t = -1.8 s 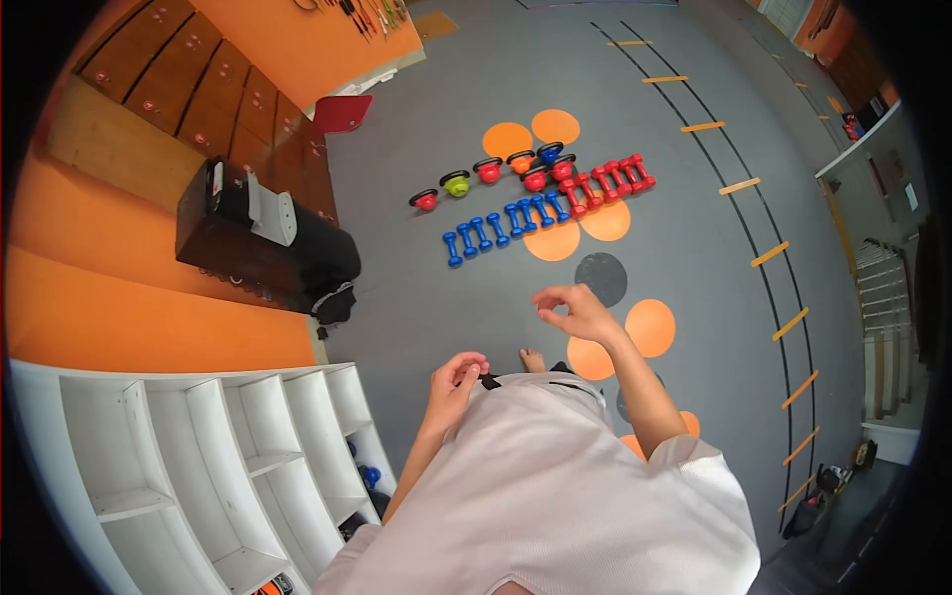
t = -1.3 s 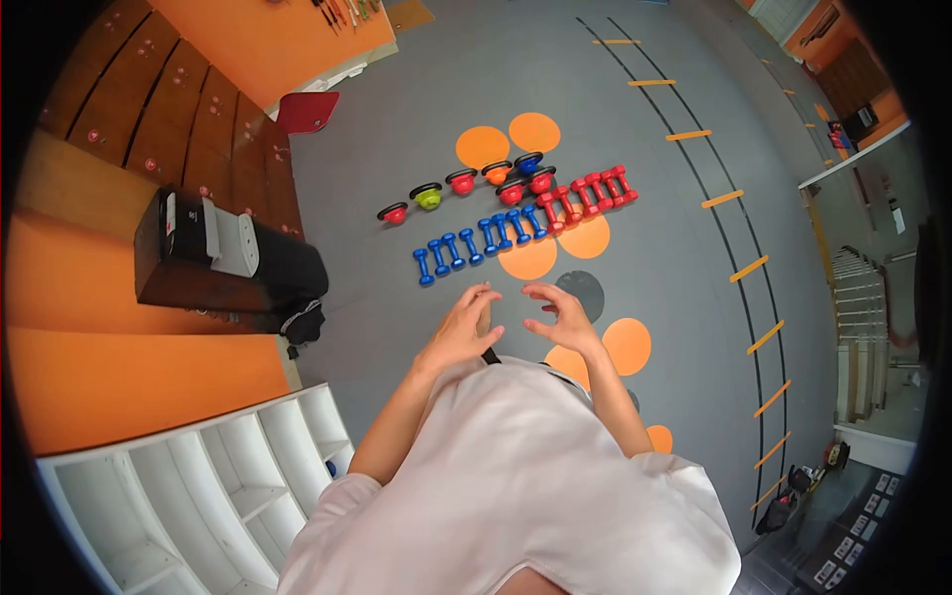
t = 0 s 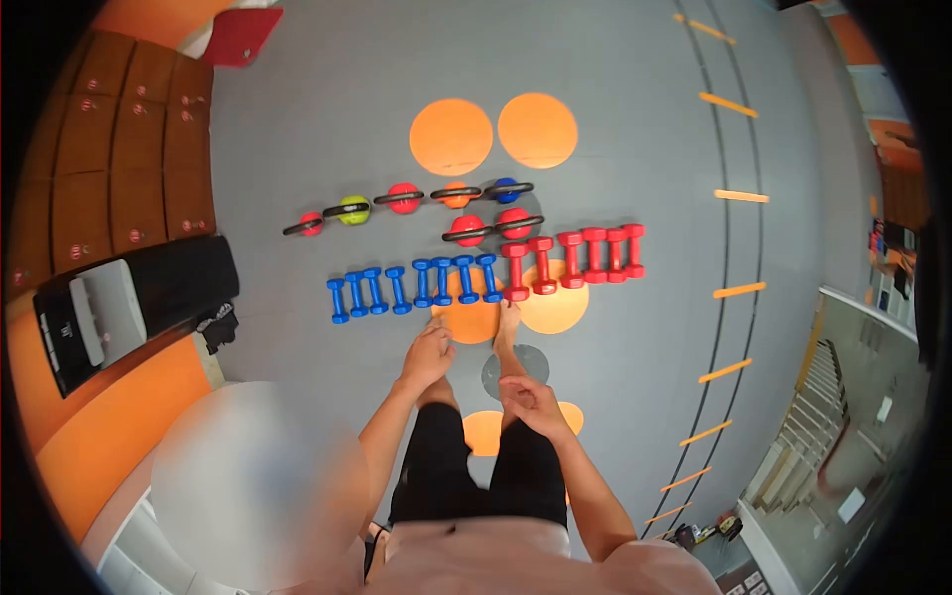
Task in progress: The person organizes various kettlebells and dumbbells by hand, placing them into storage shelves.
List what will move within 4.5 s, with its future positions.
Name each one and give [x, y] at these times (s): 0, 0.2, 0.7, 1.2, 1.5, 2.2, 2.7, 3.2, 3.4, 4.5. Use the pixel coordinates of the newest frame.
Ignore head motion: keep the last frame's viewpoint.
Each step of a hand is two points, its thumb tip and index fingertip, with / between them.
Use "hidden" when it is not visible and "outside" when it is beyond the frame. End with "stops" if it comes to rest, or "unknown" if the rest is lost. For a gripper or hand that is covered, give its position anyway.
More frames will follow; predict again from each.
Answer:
red kettlebell: [467, 231] [467, 231] [466, 228] [466, 236] [472, 308] outside outside outside outside [298, 537]
left hand: [451, 341]/[450, 331] [461, 278]/[458, 272] [460, 246]/[459, 242] [464, 259]/[462, 255] [471, 339]/[467, 335] outside outside outside outside [302, 547]/[302, 545]
right hand: [505, 400]/[503, 384] [491, 321]/[493, 307] [476, 243]/[473, 235] [479, 257]/[482, 252] [479, 330]/[483, 324] outside outside outside outside [298, 550]/[296, 546]

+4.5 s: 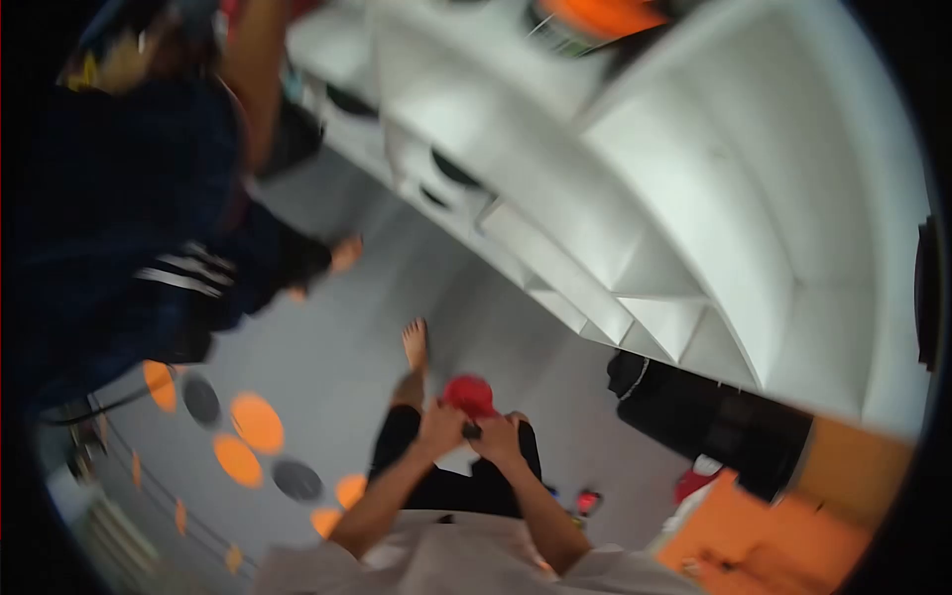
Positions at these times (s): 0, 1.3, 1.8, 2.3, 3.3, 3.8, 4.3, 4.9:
red kettlebell: [469, 399] [506, 251] [516, 253] [516, 253] [516, 253] [516, 253] hidden hidden
left hand: [463, 428]/[463, 423] [514, 254]/[514, 248] [489, 294]/[485, 287] [477, 356]/[472, 351] outside outside outside outside
right hand: [471, 430]/[473, 422] [518, 258]/[526, 254] [504, 291]/[515, 267] [495, 441]/[478, 421] outside outside outside outside

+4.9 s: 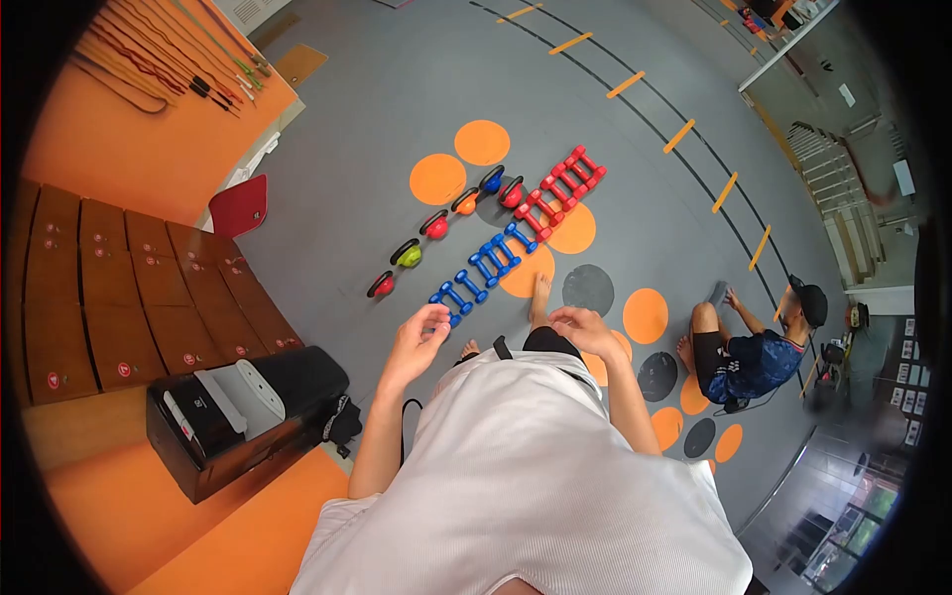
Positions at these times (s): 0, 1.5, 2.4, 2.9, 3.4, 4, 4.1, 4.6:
red kettlebell: [510, 195] [510, 195] [509, 196] [540, 162] [616, 82] [651, 196] [666, 235] [710, 395]
left hand: [449, 325]/[448, 311] [527, 138]/[526, 140] [516, 201]/[510, 205] [538, 172]/[535, 177] [633, 93]/[620, 98] [672, 214]/[659, 207] [692, 247]/[679, 242] [734, 378]/[731, 379]
right hand: [557, 324]/[554, 318] [569, 168]/[567, 165] [512, 199]/[513, 202] [540, 169]/[542, 174] [634, 89]/[619, 85] [680, 206]/[660, 195] [696, 241]/[677, 232] [727, 373]/[719, 375]

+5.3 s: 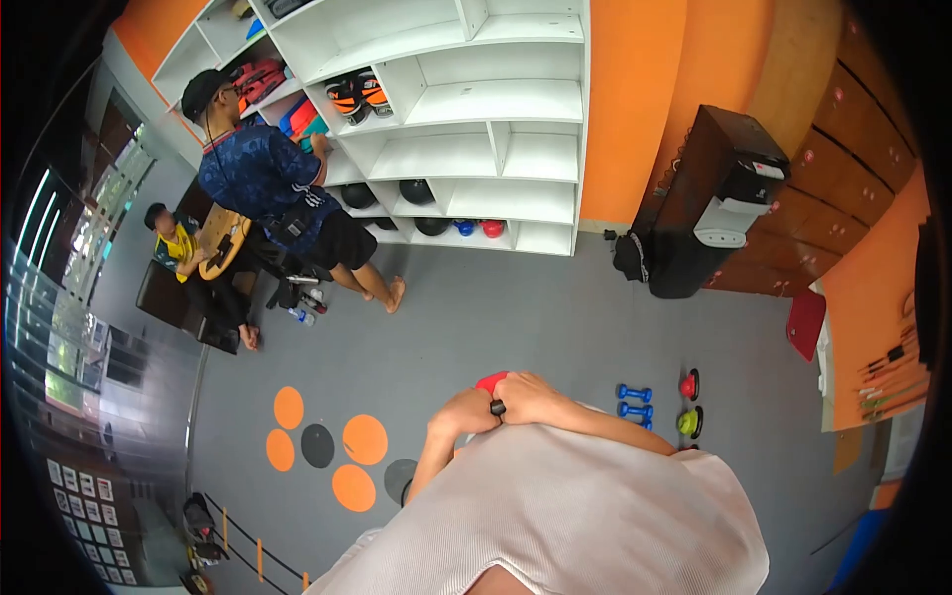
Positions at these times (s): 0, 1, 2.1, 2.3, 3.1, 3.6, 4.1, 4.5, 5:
red kettlebell: [494, 388] [481, 238] [454, 186] [454, 191] [458, 184] hidden hidden hidden hidden
left hand: [493, 422]/[486, 421] [480, 242]/[480, 242] [466, 187]/[464, 187] [464, 185]/[463, 185] [483, 221]/[484, 221] [458, 248]/[453, 251] [567, 223]/[569, 229] [640, 302]/[640, 307] [631, 428]/[628, 429]
right hand: [507, 413]/[507, 409] [485, 245]/[485, 241] [469, 183]/[466, 182] [469, 181]/[469, 180] [473, 190]/[474, 173] [478, 225]/[472, 225] [444, 247]/[442, 256] [583, 326]/[587, 333] [523, 448]/[522, 449]

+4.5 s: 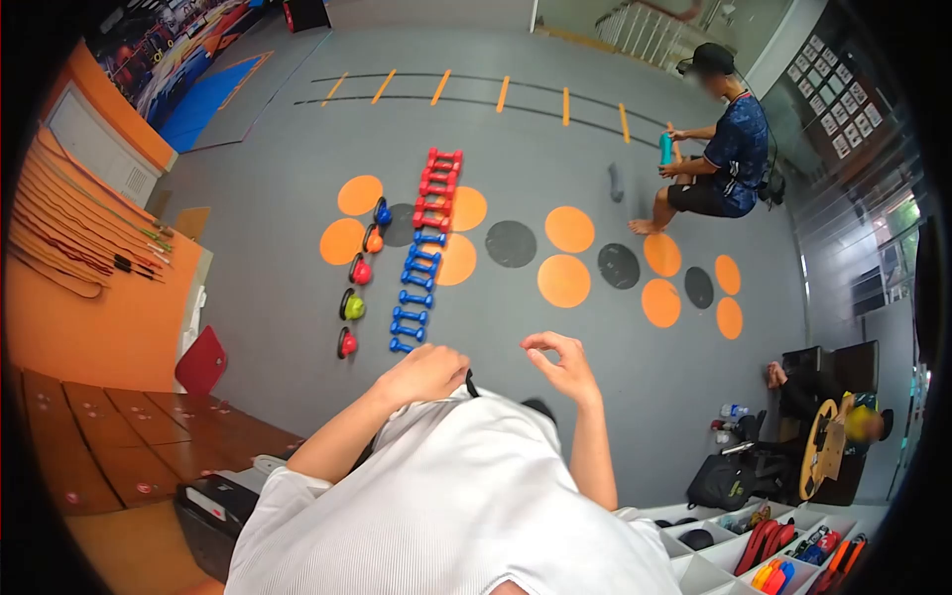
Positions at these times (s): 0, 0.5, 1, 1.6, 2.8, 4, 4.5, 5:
blue kettlebell: [382, 214] [382, 214] [382, 214] [382, 214] [382, 214] [383, 189] [421, 77] [455, 43]
left hand: [461, 378]/[458, 375] [469, 263]/[470, 265] [448, 225]/[451, 225] [414, 167]/[413, 170] [389, 124]/[387, 127] [382, 183]/[381, 183] [416, 68]/[412, 69] [461, 35]/[454, 40]
right hand: [537, 351]/[531, 345] [570, 257]/[568, 259] [517, 137]/[513, 140] [453, 136]/[451, 139] [417, 107]/[420, 111] [389, 184]/[388, 183] [417, 75]/[422, 75] [462, 34]/[456, 36]

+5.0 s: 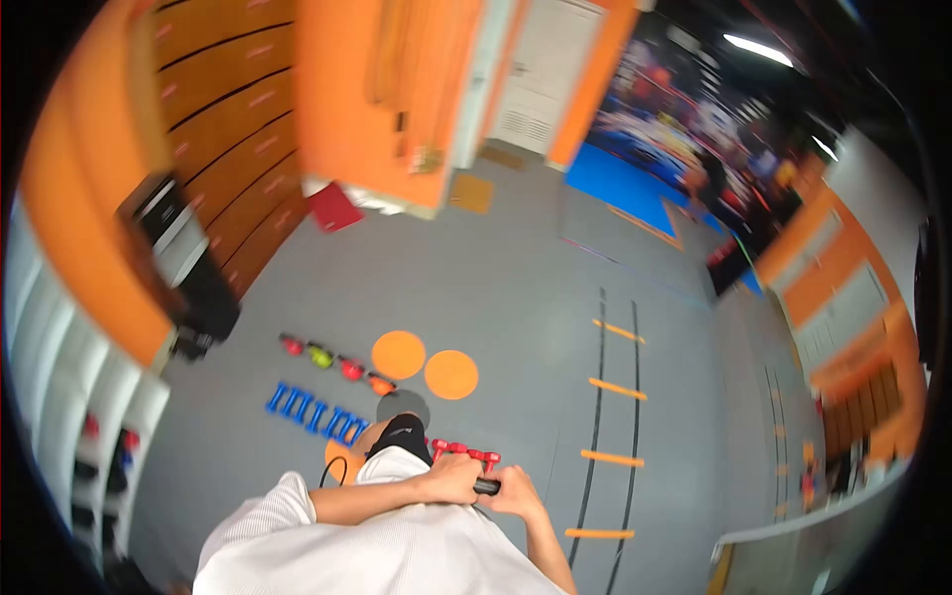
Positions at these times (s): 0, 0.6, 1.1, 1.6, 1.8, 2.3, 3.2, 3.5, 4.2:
blue kettlebell: [485, 483] [359, 550] outside [187, 588] [157, 558] [114, 503] [94, 445] stops
left hand: [473, 493]/[469, 482] [359, 570]/[352, 558] outside outside [164, 572]/[164, 568] [116, 515]/[116, 513] [90, 440]/[91, 441] [97, 439]/[95, 440] [99, 437]/[94, 443]
right hand: [480, 495]/[483, 486] [362, 570]/[363, 559] outside outside/[198, 590] [163, 566]/[164, 559] [117, 510]/[119, 506] [92, 438]/[92, 436] stops

